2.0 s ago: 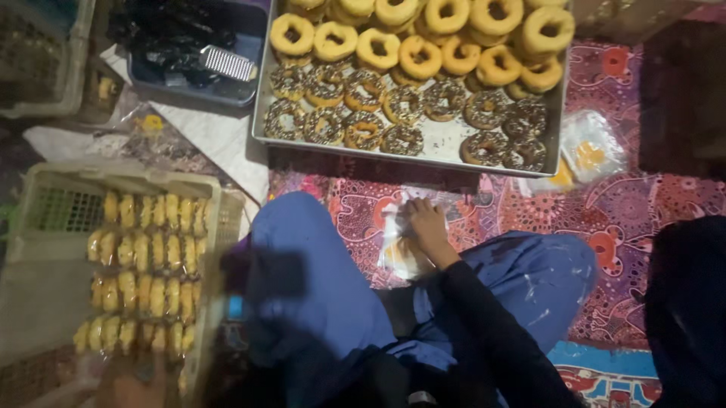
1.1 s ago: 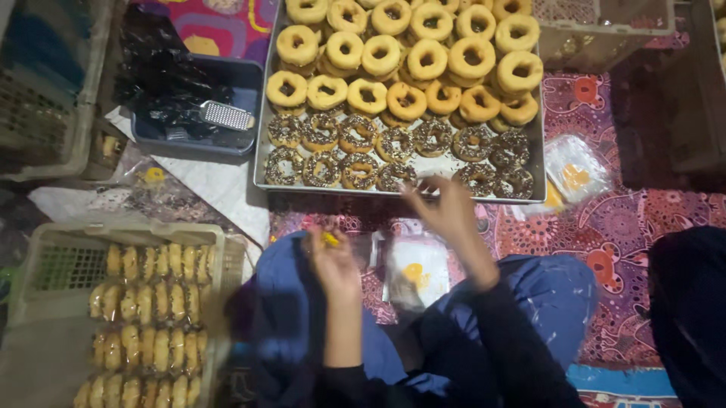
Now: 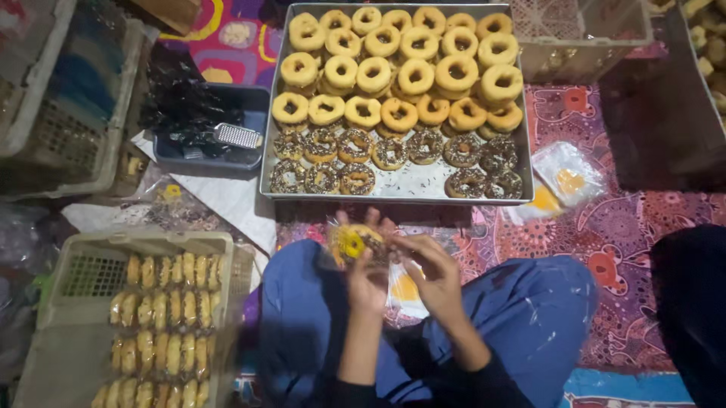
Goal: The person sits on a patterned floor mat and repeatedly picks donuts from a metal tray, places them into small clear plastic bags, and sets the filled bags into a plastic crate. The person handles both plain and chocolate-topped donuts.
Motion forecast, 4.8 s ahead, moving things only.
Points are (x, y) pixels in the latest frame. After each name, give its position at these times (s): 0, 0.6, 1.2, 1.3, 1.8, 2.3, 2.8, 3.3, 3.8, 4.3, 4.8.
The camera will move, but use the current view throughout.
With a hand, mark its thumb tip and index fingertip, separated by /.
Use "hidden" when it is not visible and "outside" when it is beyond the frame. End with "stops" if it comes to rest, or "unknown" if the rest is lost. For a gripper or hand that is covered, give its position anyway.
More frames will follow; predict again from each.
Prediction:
chocolate sprinkle donut: (356, 245) (423, 270) (378, 321) (361, 294) (362, 248) stops
chocolate sprinkle donut: (355, 179) (355, 179) (355, 179) (355, 179) (355, 179) (355, 179) (349, 170) (381, 206) (376, 241) (335, 226) (427, 326)
small clear plastic bag with yellow logo: (355, 245) (427, 270) (378, 314) (361, 291) (362, 248) stops
small clear plastic bag with yellow logo: hidden hidden hidden hidden (409, 275) (412, 253) (317, 253) (335, 246) (373, 238) (335, 226) (424, 323)
left hand: (364, 247)/(342, 216) (428, 306)/(432, 294) (360, 267)/(358, 261) (352, 261)/(353, 263) (344, 244)/(341, 249) (426, 284)/(434, 276) (297, 250)/(300, 246) (307, 242)/(315, 233) (345, 231)/(357, 208) (343, 243)/(355, 215) (410, 287)/(398, 281)
right hand: (395, 255)/(396, 231) (458, 297)/(452, 279) (439, 291)/(434, 250) (385, 285)/(383, 270) (403, 255)/(400, 244) (416, 274)/(412, 252) (339, 185)/(362, 179) (381, 223)/(396, 197) (390, 265)/(401, 225) (388, 249)/(379, 242) (439, 283)/(430, 260)

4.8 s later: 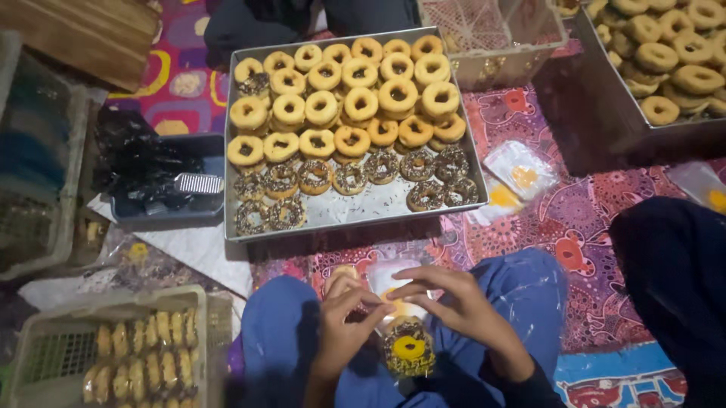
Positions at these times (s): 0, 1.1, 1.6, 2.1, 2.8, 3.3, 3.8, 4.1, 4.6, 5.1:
chocolate sprinkle donut: (407, 346) (332, 298) (339, 280) (344, 262) stops
chocolate sprinkle donut: (314, 177) (314, 177) (314, 177) (314, 177) (314, 177) (314, 177) (314, 177) (307, 168) (372, 276) (356, 266)
small clear plastic bag with yellow logo: (406, 342) (332, 296) (339, 281) (344, 263) stops
small clear plastic bag with yellow logo: hidden hidden (392, 302) (393, 303) (388, 289) (375, 261) (258, 266) (269, 271) (324, 267) (357, 267)
left hand: (387, 309)/(375, 305) (311, 293)/(309, 290) (319, 285)/(316, 287) (366, 283)/(363, 273) (400, 288)/(401, 294) (383, 282)/(389, 269) (243, 261)/(251, 252) (245, 277)/(264, 261) (288, 268)/(306, 251) (355, 267)/(360, 225)
right hand: (412, 301)/(400, 279) (351, 291)/(351, 293) (391, 299)/(392, 281) (386, 291)/(385, 280) (407, 310)/(394, 298) (396, 299)/(384, 283) (295, 228)/(308, 223) (313, 188)/(327, 160) (381, 290)/(393, 256) (396, 282)/(394, 259)

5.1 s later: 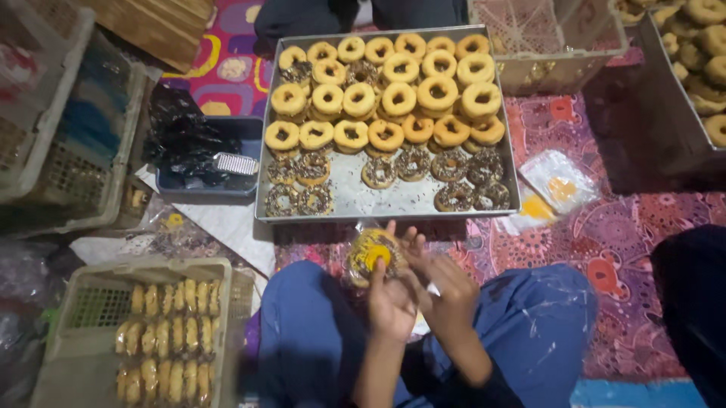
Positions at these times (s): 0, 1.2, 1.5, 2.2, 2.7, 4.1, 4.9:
chocolate sprinkle donut: (364, 255) (364, 255) (364, 255) (362, 272) hidden hidden hidden
chocolate sprinkle donut: (374, 256) (371, 302) (371, 311) (362, 261) (364, 258) outside hidden
small clear plastic bag with yellow logo: (364, 256) (364, 256) (364, 256) (362, 272) hidden hidden hidden
small clear plastic bag with yellow logo: (375, 257) (372, 302) (371, 311) (362, 262) (364, 259) outside hidden
left hand: (373, 256)/(382, 217) (391, 316)/(394, 313) (353, 270)/(350, 267) (354, 257)/(342, 248) (365, 250)/(345, 251) outside (306, 348)/(299, 351)
right hand: (413, 277)/(413, 254) (476, 290)/(470, 277) (417, 306)/(409, 267) (369, 262)/(380, 255) (369, 257)/(380, 251) (413, 314)/(405, 305) (396, 291)/(390, 271)

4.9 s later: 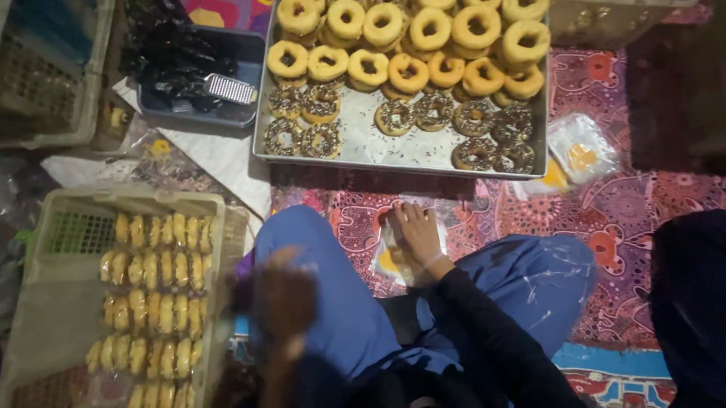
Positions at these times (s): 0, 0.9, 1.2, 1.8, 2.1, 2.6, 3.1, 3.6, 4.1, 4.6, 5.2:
chocolate sprinkle donut: (394, 117) (394, 117) (395, 120) (415, 228) (381, 207) (432, 286) (413, 280) (342, 220) (363, 201) (374, 199) (374, 199)
small clear plastic bag with yellow logo: (405, 249) (430, 220) (327, 206) (370, 209) (380, 205) (445, 299) (426, 288) (347, 222) (364, 202) (373, 200) (373, 200)
left hand: (308, 279)/(301, 281) (399, 223)/(400, 207) (308, 200)/(317, 194) (349, 207)/(373, 185) (374, 205)/(385, 176) (422, 250)/(417, 235) (417, 284)/(418, 281) (325, 229)/(324, 231) (350, 201)/(346, 197) (377, 198)/(362, 181) (431, 245)/(439, 244)
right hand: (401, 232)/(398, 212) (417, 263)/(425, 230) (398, 141)/(419, 113) (415, 243)/(432, 215) (408, 244)/(412, 210) (460, 256)/(452, 229) (449, 265)/(458, 258) (371, 231)/(370, 238) (410, 237)/(406, 222) (403, 242)/(405, 240) (441, 276)/(431, 258)

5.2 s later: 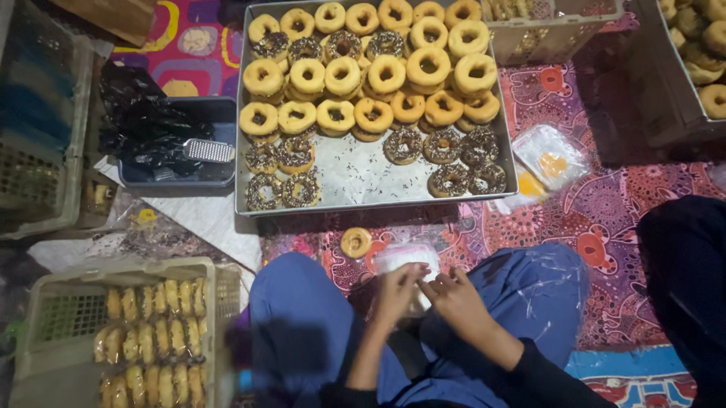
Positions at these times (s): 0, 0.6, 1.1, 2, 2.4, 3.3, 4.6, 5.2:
chocolate sprinkle donut: (403, 145) (397, 139) (384, 225) (356, 258) (432, 341) (369, 308) (352, 245) (352, 245)
small clear plastic bag with yellow logo: (408, 274) (295, 248) (334, 239) (353, 262) (432, 339) (369, 306) (352, 245) (352, 245)
small clear plastic bag with yellow logo: hidden hidden hidden hidden hidden (424, 283) (400, 260) (259, 271)
left hand: (418, 271)/(426, 269) (275, 247)/(282, 234) (309, 242)/(324, 224) (355, 263)/(371, 240) (381, 284)/(399, 277) (341, 258)/(345, 256) (399, 274)/(406, 270) (259, 270)/(264, 263)
right hand: (433, 300)/(421, 283) (372, 160)/(412, 145) (390, 249)/(394, 208) (388, 289)/(395, 261) (428, 321)/(422, 307) (476, 260)/(473, 228) (411, 292)/(401, 283) (322, 183)/(309, 160)

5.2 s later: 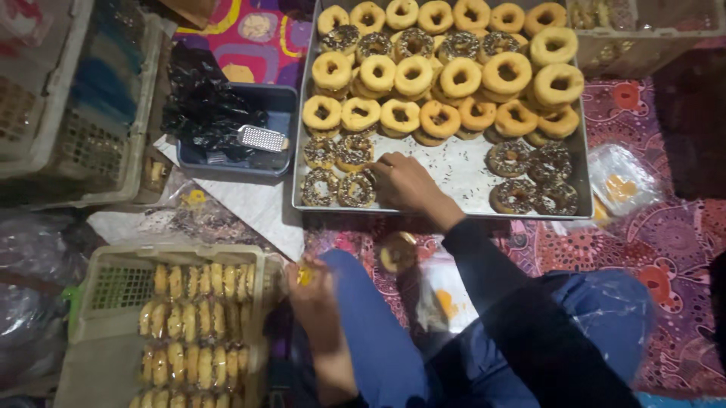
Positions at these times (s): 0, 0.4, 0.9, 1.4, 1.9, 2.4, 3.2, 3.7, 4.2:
chocolate sprinkle donut: (404, 244) (404, 244) (404, 244) (404, 244) (404, 244) hidden hidden (361, 388) (298, 398)
chocolate sprinkle donut: (397, 253) (397, 253) (397, 253) (397, 253) (397, 253) (397, 253) (376, 314) (357, 369) (295, 377)
chocolate sprinkle donut: (356, 189) (354, 188) (392, 275) (471, 378) (421, 328) (389, 296) (397, 241) (348, 350) (281, 364)
small clear plastic bag with yellow logo: (404, 244) (404, 244) (404, 244) (404, 244) (404, 244) hidden hidden (361, 387) (299, 397)
small clear plastic bag with yellow logo: (397, 254) (397, 254) (397, 254) (397, 254) (397, 254) (397, 254) (376, 315) (357, 369) (295, 377)
small clear plastic bag with yellow logo: (306, 275) (317, 269) (389, 275) (490, 395) (492, 361) (395, 299) (399, 241) (345, 353) (268, 375)
left hand: (303, 273)/(308, 265) (301, 268)/(314, 251) (371, 270)/(367, 243) (439, 310)/(436, 317) (468, 368)/(470, 353) (371, 274)/(370, 273) (405, 243)/(384, 225) (382, 392)/(330, 328) (287, 382)/(286, 357)
right hand: (377, 192)/(366, 167) (372, 201)/(362, 159) (405, 301)/(416, 266) (472, 333)/(457, 308) (486, 348)/(490, 336) (407, 285)/(405, 280) (404, 251)/(418, 244) (365, 392)/(353, 333) (348, 373)/(333, 307)

